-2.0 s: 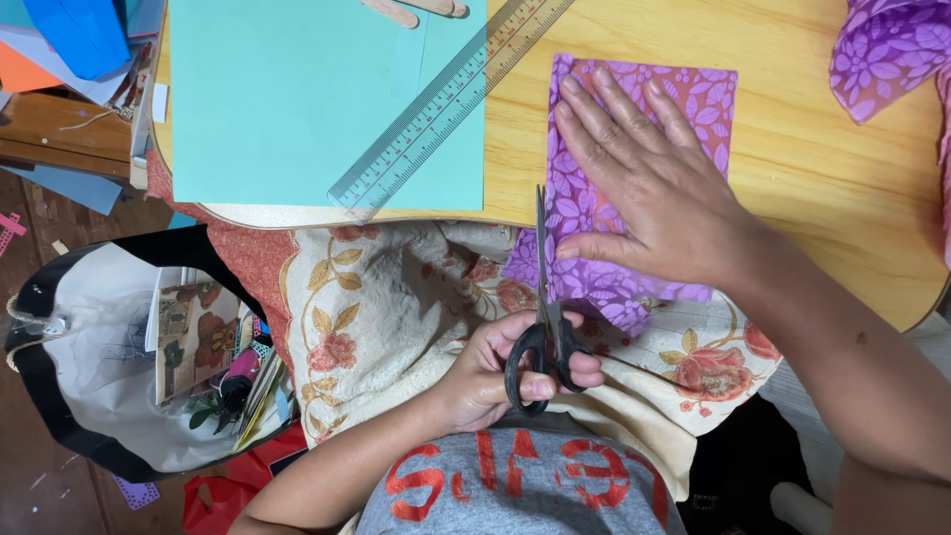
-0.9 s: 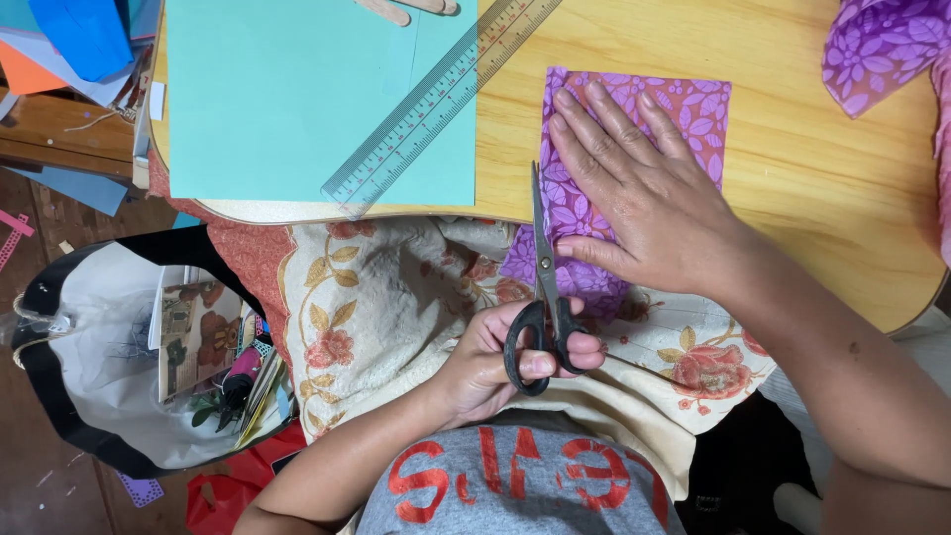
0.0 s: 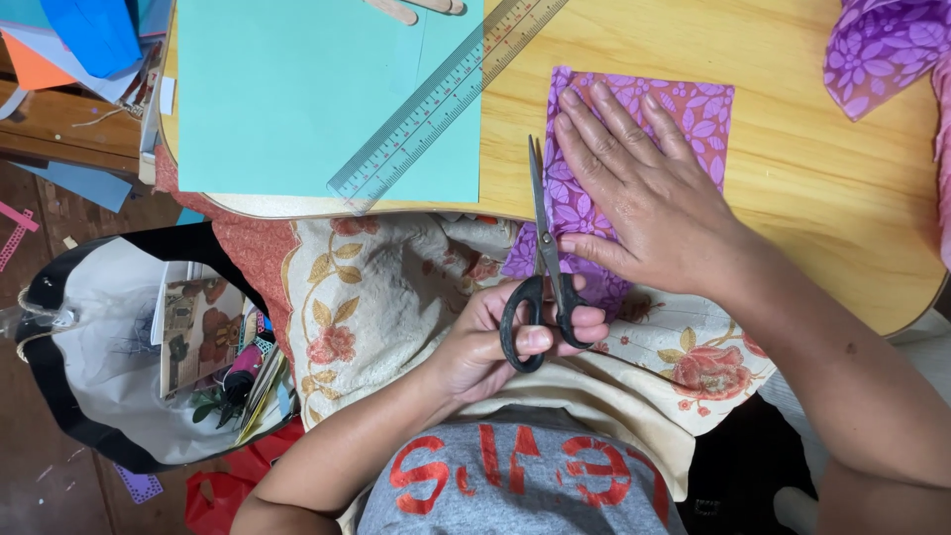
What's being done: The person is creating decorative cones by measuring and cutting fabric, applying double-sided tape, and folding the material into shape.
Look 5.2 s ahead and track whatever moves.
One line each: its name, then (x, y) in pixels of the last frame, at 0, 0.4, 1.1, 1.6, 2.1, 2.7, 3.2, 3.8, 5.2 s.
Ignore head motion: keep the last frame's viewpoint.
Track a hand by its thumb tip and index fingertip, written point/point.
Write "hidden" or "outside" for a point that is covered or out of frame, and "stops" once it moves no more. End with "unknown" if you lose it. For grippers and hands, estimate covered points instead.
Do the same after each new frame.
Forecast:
black-handled scissors: (545, 270) (543, 271) (541, 254) (540, 246) (541, 243) (534, 226) (533, 225) (369, 118) (415, 65)
small purple floral fabric rectangle: (636, 184) (636, 192) (636, 196) (636, 193) (636, 198) (632, 202) (631, 207) (650, 177) (646, 60)
purple fabric offcut: hidden hidden hidden hidden hidden hidden hidden (588, 312) outside
left hand: (548, 340)/(577, 287) (544, 339)/(574, 286) (548, 323)/(571, 281) (542, 318)/(566, 277) (541, 312)/(568, 266) (535, 297)/(557, 270) (530, 295)/(553, 272) (409, 259)/(433, 140) (388, 111)/(377, 53)
right hand: (566, 242)/(562, 123) (567, 246)/(559, 138) (570, 253)/(555, 145) (573, 253)/(555, 151) (581, 259)/(555, 161) (591, 268)/(552, 169) (601, 279)/(551, 183) (572, 224)/(576, 108) outside

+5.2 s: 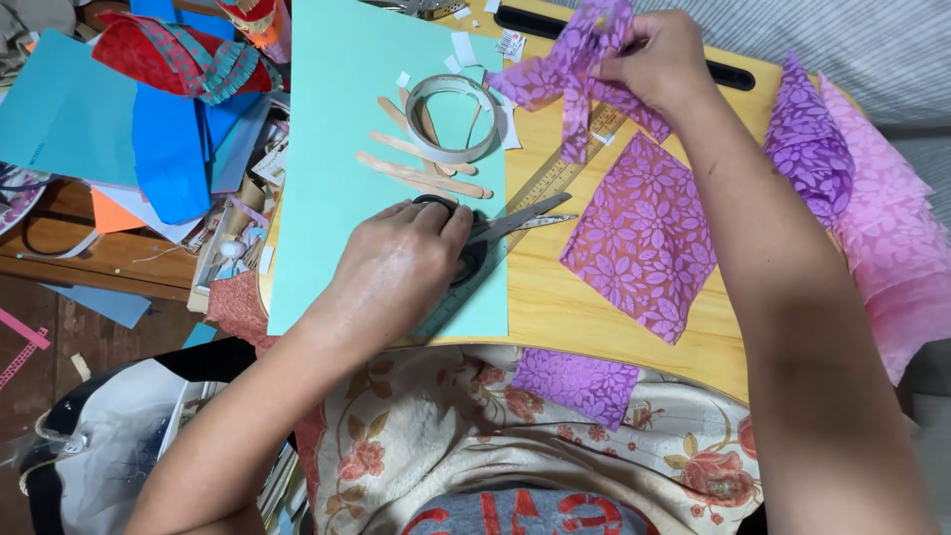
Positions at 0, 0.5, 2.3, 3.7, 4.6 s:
black-handled scissors: (487, 232) (496, 228) (467, 193) stops
small purple floral fabric rectangle: (643, 235) (643, 235) (649, 238) (624, 176) (613, 169)
purple fabric offcut: (572, 67) (554, 65) hidden (391, 73) (391, 73)
right hand: (603, 71)/(604, 55) (576, 67)/(594, 9) (622, 186)/(610, 168) (690, 184)/(733, 110) (615, 265)/(623, 186)

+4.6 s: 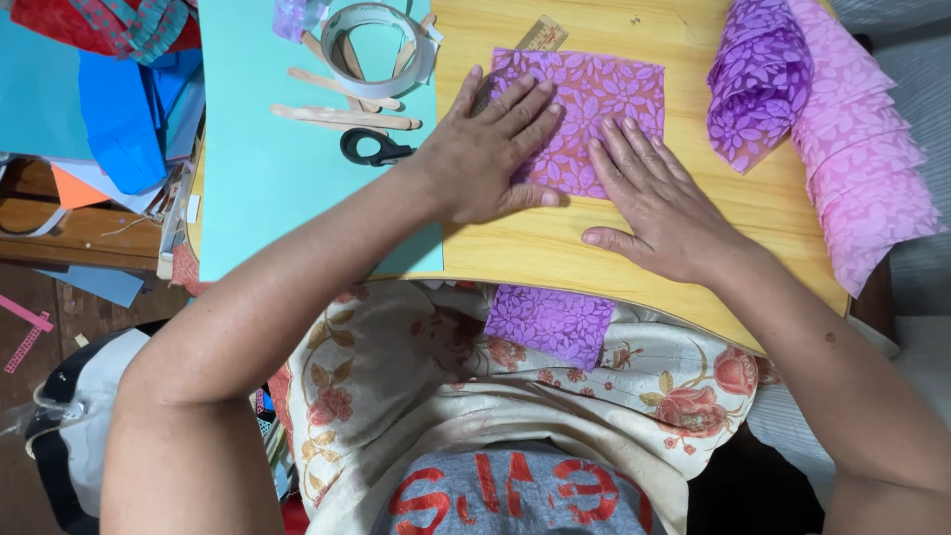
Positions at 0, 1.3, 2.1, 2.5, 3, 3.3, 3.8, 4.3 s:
small purple floral fabric rectangle: (576, 125) (600, 105) stops
large purple floral fabric sheet: (550, 322) (546, 324) (690, 257) (675, 132) (583, 279) (597, 221) (601, 229) (598, 231)
left hand: (558, 194)/(560, 100) (510, 355)/(509, 345) (560, 289)/(562, 279) (543, 127)/(561, 90) (513, 298)/(524, 287) (518, 263)/(480, 272) (490, 221)/(496, 195) (496, 222)/(507, 230)
right hand: (590, 232)/(597, 142) (584, 337)/(585, 332) (757, 278)/(761, 233) (800, 176)/(822, 86) (672, 312)/(648, 293) (655, 302)/(657, 308) (663, 292)/(670, 325) (664, 287)/(664, 278)

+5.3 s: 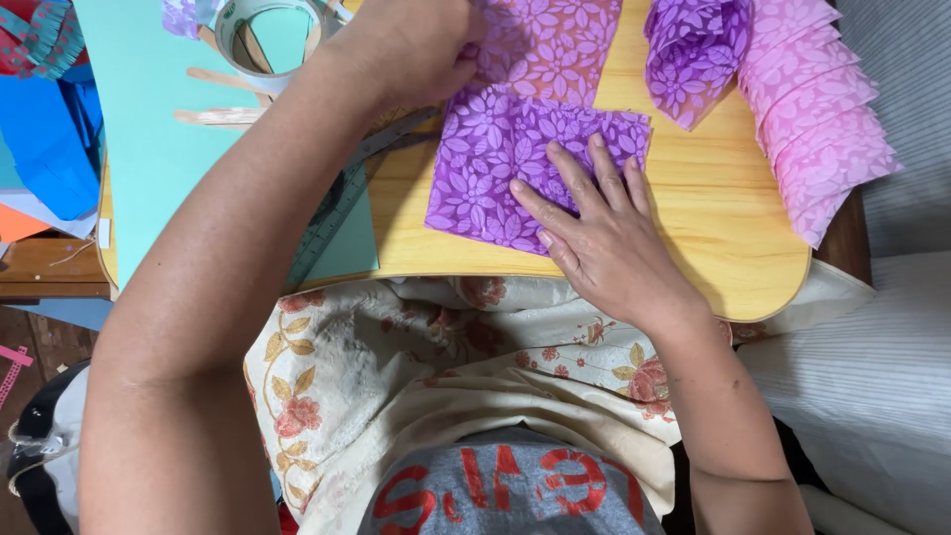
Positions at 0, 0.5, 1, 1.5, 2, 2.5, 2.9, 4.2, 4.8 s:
small purple floral fabric rectangle: (542, 42) (590, 94) (547, 160) (550, 169) (549, 169) (747, 80) (774, 41) (512, 122) (497, 126)
large purple floral fabric sheet: (535, 171) (524, 229) (573, 254) (575, 235) (577, 215) (580, 192) hidden outside outside
roll of double-sided tape: (270, 42) (270, 42) (270, 42) (270, 42) (270, 42) (270, 42) (270, 42) (300, 35) (289, 35)
left hand: (464, 62)/(461, 49) (542, 153)/(535, 143) (509, 283)/(521, 203) (488, 274)/(511, 209) (508, 256)/(515, 201) (480, 219)/(491, 188) (263, 39)/outside (323, 99)/(306, 57) (294, 84)/(291, 63)
right hand: (546, 235)/(519, 185) (549, 239)/(552, 199) (637, 237)/(637, 149) (660, 220)/(627, 157) (648, 250)/(616, 169) (783, 175)/(778, 175) (913, 167)/(911, 62) (622, 82)/outside (552, 168)/(525, 101)

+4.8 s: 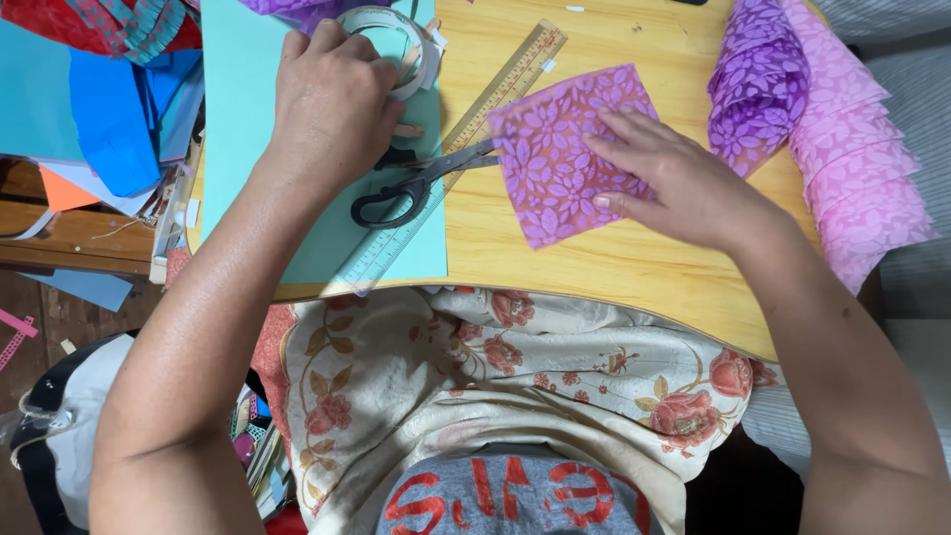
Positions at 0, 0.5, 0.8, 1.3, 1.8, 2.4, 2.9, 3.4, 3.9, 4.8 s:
black-handled scissors: (429, 172) (429, 172) (429, 172) (429, 172) (429, 172) (429, 172) (429, 172) (406, 197) (391, 210) (343, 172)
roll of double-sided tape: (386, 52) (452, 20) (539, 3) (520, 86) (517, 87) (542, 121) (544, 127) (540, 124) (538, 131) (550, 119)
left hand: (383, 96)/(385, 77) (435, 64)/(435, 52) (509, 63)/(516, 48) (511, 53)/outside (479, 55)/(486, 42) (509, 93)/(497, 108) (388, 184)/(390, 174) (348, 240)/(361, 189) (343, 226)/(383, 180) (297, 191)/(324, 152)
right hand: (606, 199)/(588, 137) (602, 133)/(594, 101) (604, 44)/outside (567, 84)/(554, 33) (554, 104)/(557, 32) (548, 147)/(564, 50) (558, 128)/(574, 28) (550, 132)/outside (555, 133)/(551, 61) (549, 155)/(586, 0)

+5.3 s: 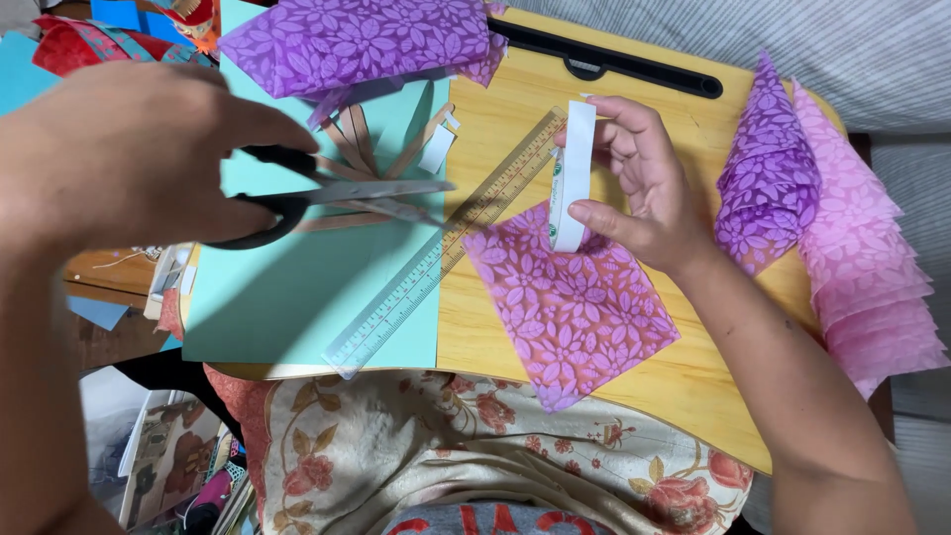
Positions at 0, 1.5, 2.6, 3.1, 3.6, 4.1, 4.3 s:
black-handled scissors: (309, 196) (474, 171) (375, 104) (373, 115) (371, 128) stops
small purple floral fabric rectangle: (571, 303) (571, 303) (571, 303) (571, 303) (571, 303) (610, 209) (613, 207)
roll of double-sided tape: (569, 199) (557, 214) (463, 128) (453, 129) stops
small white piece of tape: hidden (575, 146) (497, 5) (542, 93) (579, 83) (603, 33) (628, 51)
left hand: (242, 216)/(293, 150) (422, 176)/(461, 155) (349, 133)/(323, 103) (476, 86)/(470, 59) (541, 103)/(558, 80) (543, 123)/(580, 47) (564, 168)/(607, 71)
right hand: (576, 216)/(592, 107) (570, 234)/(590, 120) (473, 86)/outside (569, 155)/(554, 69) (622, 214)/(645, 147) (615, 280)/(597, 229) (622, 268)/(597, 214)

